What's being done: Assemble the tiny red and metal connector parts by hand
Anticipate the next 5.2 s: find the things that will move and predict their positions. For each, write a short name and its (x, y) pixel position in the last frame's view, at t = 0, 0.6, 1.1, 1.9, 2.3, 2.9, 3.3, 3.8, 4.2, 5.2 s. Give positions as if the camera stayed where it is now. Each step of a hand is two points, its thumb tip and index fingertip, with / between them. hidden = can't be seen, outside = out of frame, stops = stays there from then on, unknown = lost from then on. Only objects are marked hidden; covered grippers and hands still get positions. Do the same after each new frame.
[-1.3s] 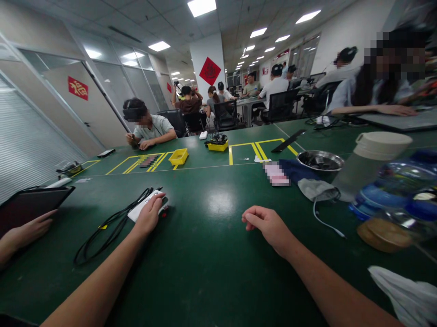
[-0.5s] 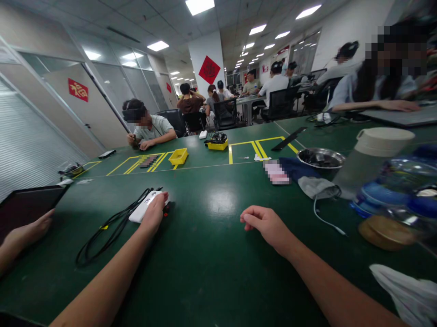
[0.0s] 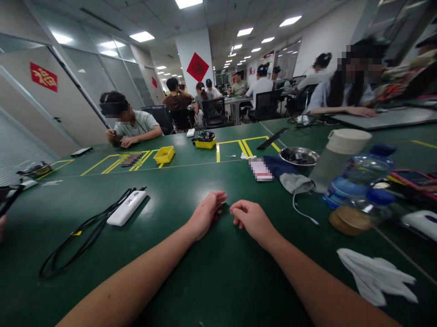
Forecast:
left hand: (216, 198)/(223, 194) (222, 220)/(230, 212) (220, 216)/(224, 213) (224, 211)/(225, 204) (223, 209)/(224, 204) (224, 208)/(226, 204) stops
right hand: (235, 211)/(231, 213) (231, 223)/(226, 220) (231, 224)/(231, 222) (232, 210)/(231, 207) stops

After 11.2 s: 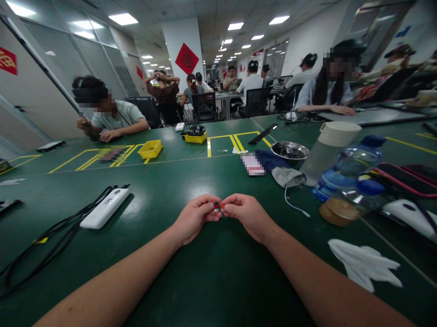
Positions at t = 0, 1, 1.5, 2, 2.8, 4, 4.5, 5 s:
tiny orange-red connector part: (223, 206) (223, 206) (223, 205) (222, 206) (218, 220) (223, 205) (225, 201) (224, 206)
tiny metal and dark red connector part: (216, 207) (217, 207) (216, 206) (213, 209) (215, 204) (217, 207) (218, 230) (218, 216)
left hand: (216, 206)/(221, 202) (217, 206)/(220, 202) (216, 204)/(219, 202) (215, 203)/(216, 201) (215, 202)/(216, 198) (217, 211)/(219, 205) (218, 214)/(223, 211) (223, 223)/(222, 218)

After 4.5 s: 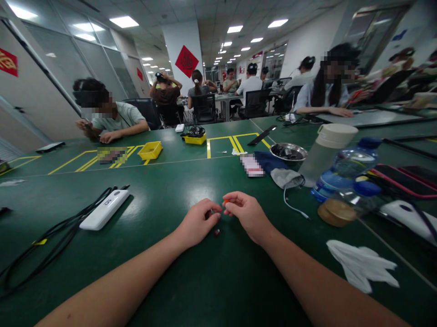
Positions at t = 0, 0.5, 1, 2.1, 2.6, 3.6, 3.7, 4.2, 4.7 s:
tiny orange-red connector part: (225, 203) (223, 207) (222, 207) (222, 205) (221, 207) (219, 214) (219, 215) (220, 219) (224, 215)
tiny metal and dark red connector part: (217, 232) (217, 218) (214, 210) (214, 206) (217, 208) (217, 210) (217, 211) (219, 213) (219, 210)
left hand: (217, 215)/(222, 212) (223, 224)/(221, 220) (214, 212)/(215, 209) (216, 211)/(215, 205) (217, 212)/(217, 207) (218, 214)/(223, 207) (217, 214)/(224, 206) (218, 215)/(221, 202) (221, 213)/(222, 202)
right hand: (225, 207)/(224, 200) (224, 209)/(223, 203) (227, 211)/(223, 207) (222, 209)/(222, 203) (222, 211)/(221, 206) (220, 218)/(222, 214) (220, 218)/(219, 210) (220, 219)/(212, 211) (220, 219)/(213, 205)

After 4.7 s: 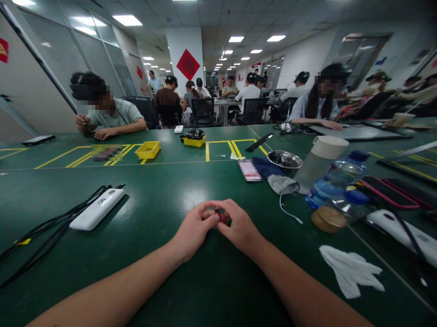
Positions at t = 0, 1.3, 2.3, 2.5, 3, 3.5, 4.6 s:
left hand: (221, 216)/(221, 205) (209, 205)/(213, 199) (211, 219)/(220, 213) (215, 220)/(219, 213) (167, 199)/(170, 200) (139, 203)/(138, 198) (205, 211)/(213, 196)
right hand: (218, 222)/(212, 207) (217, 220)/(214, 204) (218, 219)/(214, 206) (218, 219)/(213, 207) (217, 220)/(213, 209) (216, 222)/(212, 220) (229, 215)/(223, 215)

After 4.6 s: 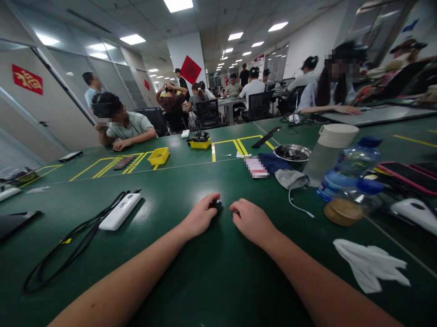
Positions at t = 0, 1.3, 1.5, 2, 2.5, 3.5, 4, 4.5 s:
left hand: (212, 210)/(220, 195) (220, 212)/(220, 205) (222, 214)/(222, 208) (222, 209)/(225, 204) (219, 206)/(225, 203) (222, 210)/(224, 204) (222, 209)/(224, 203) (223, 209)/(226, 206)
right hand: (236, 213)/(230, 212) (229, 214)/(225, 211) (229, 210)/(227, 208) (228, 207)/(228, 206) (232, 206)/(229, 204) (230, 208)/(229, 204) (229, 208)/(227, 206) (227, 212)/(227, 208)

